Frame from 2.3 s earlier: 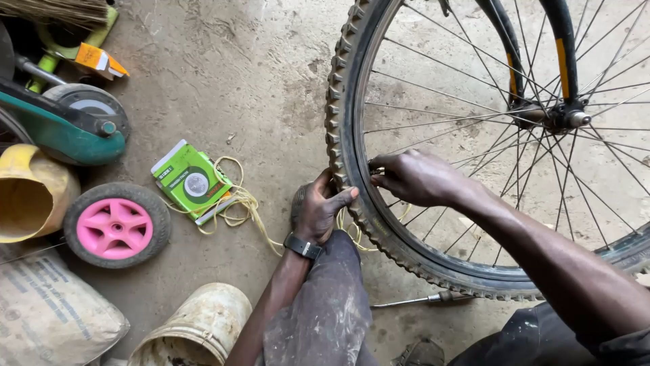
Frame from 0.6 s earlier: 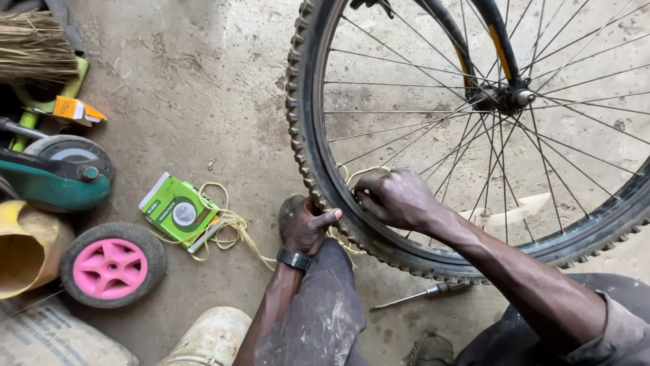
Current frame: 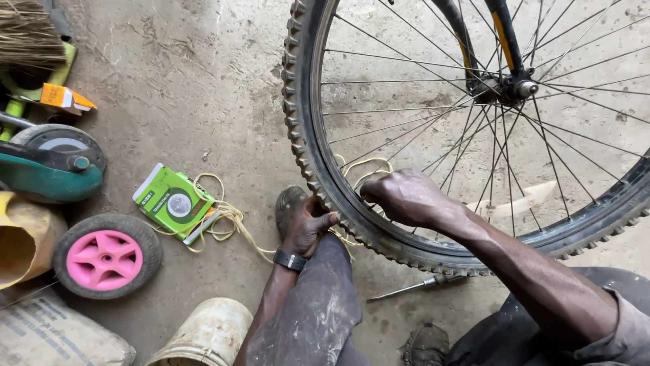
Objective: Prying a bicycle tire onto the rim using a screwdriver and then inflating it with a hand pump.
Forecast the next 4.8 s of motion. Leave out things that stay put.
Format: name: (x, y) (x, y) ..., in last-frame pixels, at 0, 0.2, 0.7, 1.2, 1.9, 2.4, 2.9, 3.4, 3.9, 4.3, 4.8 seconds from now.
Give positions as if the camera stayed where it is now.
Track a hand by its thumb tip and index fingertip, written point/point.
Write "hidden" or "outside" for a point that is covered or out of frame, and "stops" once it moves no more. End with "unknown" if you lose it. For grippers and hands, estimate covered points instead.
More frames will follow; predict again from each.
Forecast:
bicycle front wheel with knobby tire: (505, 88) (509, 88) (511, 91) (506, 94) (518, 97) (518, 106) (531, 155) (514, 128) (512, 111) (544, 113) (627, 99)
left hand: (349, 211)/(330, 208) (347, 212)/(335, 206) (353, 215)/(336, 207) (358, 219)/(348, 221) (351, 216)/(345, 209) (363, 218)/(359, 205) (355, 245)/(367, 233) (340, 212)/(345, 201) (328, 186)/(332, 178) (340, 177)/(344, 172) (340, 171)/(358, 163)
right hand: (371, 198)/(372, 202) (370, 196)/(375, 203) (374, 198)/(388, 209) (373, 201)/(372, 207) (383, 205)/(388, 199) (380, 214)/(386, 211) (487, 202)/(483, 196) outside outside outside outside

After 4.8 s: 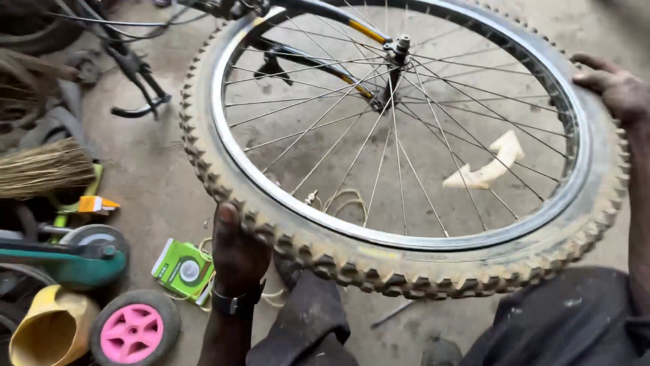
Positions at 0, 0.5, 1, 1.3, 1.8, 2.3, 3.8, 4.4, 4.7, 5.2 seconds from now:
bicycle front wheel with knobby tire: (396, 102) (365, 142) (278, 47) outside outside outside (345, 0) (368, 34) (353, 54) (296, 29)
left hand: (224, 213)/(235, 205) (259, 132)/(278, 128) (363, 25)/(354, 71) (369, 42)/(374, 15) (414, 50)/(416, 38) (420, 85)/(418, 75) (413, 128)/(416, 110) (440, 103)/(431, 91) (442, 107)/(439, 96) (411, 122)/(412, 99)
right hand: (583, 79)/(577, 58) outside/(614, 79) (446, 99)/(493, 58) (422, 5)/outside (457, 40)/(459, 25) (484, 63)/(497, 32) (461, 115)/(492, 77) (534, 244)/(535, 239) (487, 328)/(490, 322) unknown

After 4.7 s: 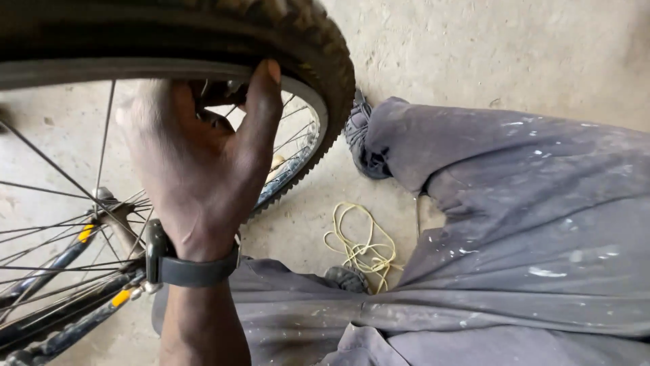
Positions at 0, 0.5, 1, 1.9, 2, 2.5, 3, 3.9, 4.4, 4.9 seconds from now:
bicycle front wheel with knobby tire: (122, 193) (33, 267) outside (39, 243) (44, 241) (23, 236) (26, 234) (36, 245) (30, 246) (29, 257)
flathead screwdriver with brown handle: hidden hidden hidden (421, 198) (421, 199) (439, 209) (404, 219) (436, 205) (353, 224) (324, 197)
left hand: (272, 74)/(250, 69) (277, 129)/(239, 113) (226, 117)/(203, 99) (279, 106)/(256, 89) (283, 107)/(260, 93) (277, 107)/(262, 100) (273, 108)/(264, 100) (286, 113)/(270, 109) (274, 120)/(272, 114) (270, 112)/(267, 120)

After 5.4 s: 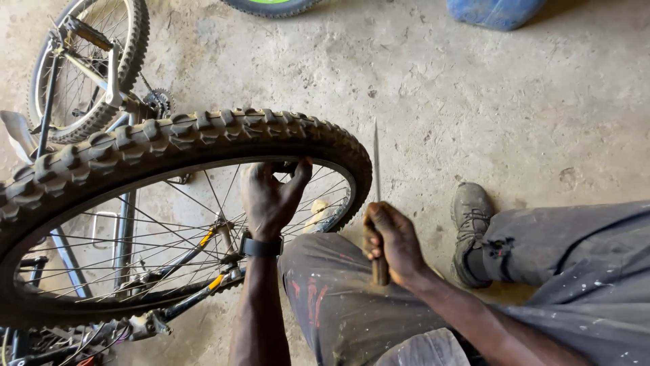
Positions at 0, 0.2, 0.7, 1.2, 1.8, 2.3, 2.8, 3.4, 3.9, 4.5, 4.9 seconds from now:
bicycle front wheel with knobby tire: (183, 222) (186, 211) (187, 211) (190, 210) (184, 210) (182, 214) (183, 215) (185, 216) (172, 219) stops
flathead screwdriver with brown handle: (378, 203) (367, 211) (364, 204) (382, 194) (332, 199) (326, 193) (322, 193) (339, 214) (364, 110) (371, 103) (345, 107)
left hand: (306, 155)/(295, 164) (302, 156)/(295, 152) (301, 150)/(296, 151) (301, 148)/(298, 154) (297, 151)/(299, 155) (305, 151)/(302, 161) (305, 152)/(301, 159) (315, 160)/(313, 163) (306, 162)/(301, 166) (305, 156)/(304, 159) (300, 154)/(302, 167)
right hand: (370, 205)/(367, 224) (371, 227)/(361, 216) (376, 223)/(358, 210) (400, 214)/(382, 192) (329, 220)/(323, 211) (313, 197)/(311, 197) (308, 195)/(307, 196) (335, 209)/(329, 207) (336, 142)/(330, 120) (330, 143)/(329, 124) (321, 138)/(319, 118)

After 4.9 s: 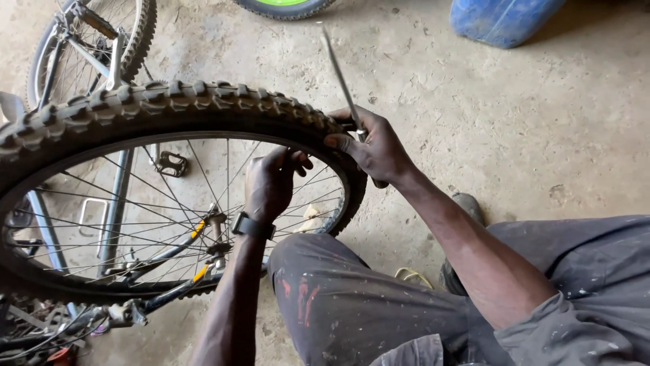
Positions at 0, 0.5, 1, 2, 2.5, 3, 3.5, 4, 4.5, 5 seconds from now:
flathead screwdriver with brown handle: (353, 110) (327, 111) (346, 108) (367, 192) (396, 221) (323, 213) (329, 188) (334, 172) (322, 169) (307, 166)
left hand: (307, 150)/(307, 163) (307, 155)/(307, 168) (303, 157)/(305, 157) (300, 153)/(305, 166) (300, 148)/(305, 166) (299, 147)/(301, 171) (298, 147)/(296, 176) (296, 146)/(296, 172) stops
right hand: (329, 136)/(328, 118) (322, 143)/(330, 130) (331, 138)/(325, 119) (383, 211)/(366, 185) (380, 200)/(356, 179) (320, 212)/(314, 192) (322, 191)/(316, 186) (331, 177)/(323, 170) (318, 172)/(308, 181) (308, 176)/(303, 187)

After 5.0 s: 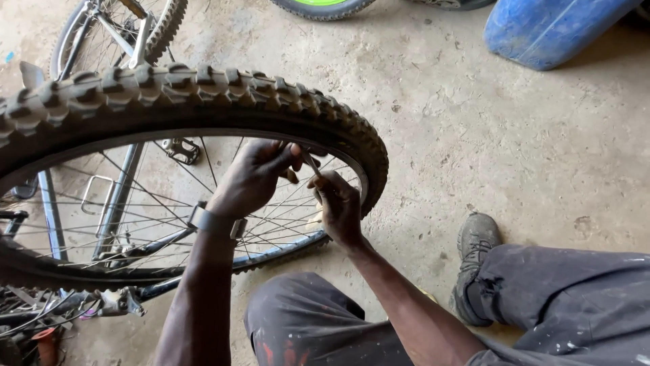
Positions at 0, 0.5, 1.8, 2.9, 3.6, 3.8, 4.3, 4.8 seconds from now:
bicycle front wheel with knobby tire: (185, 185) (175, 189) (144, 210) (138, 203) (143, 204) (144, 203) (148, 194) (153, 191)
flathead screwdriver with brown handle: (316, 171) (345, 197) (346, 86) (354, 79) (357, 83) (345, 97) (335, 111) (348, 110)
left hand: (305, 149)/(302, 173) (305, 147)/(305, 174) (280, 144)/(288, 135) (277, 143)/(278, 137) (287, 145)/(282, 140) (289, 142)/(282, 144) (285, 141)/(281, 146) (293, 143)/(288, 149)
right hand: (315, 182)/(309, 193) (351, 186)/(336, 188) (311, 121)/(311, 93) (314, 101)/(315, 78) (313, 107)/(310, 75) (315, 148)/(299, 87) (308, 148)/(296, 93) (325, 138)/(309, 98)

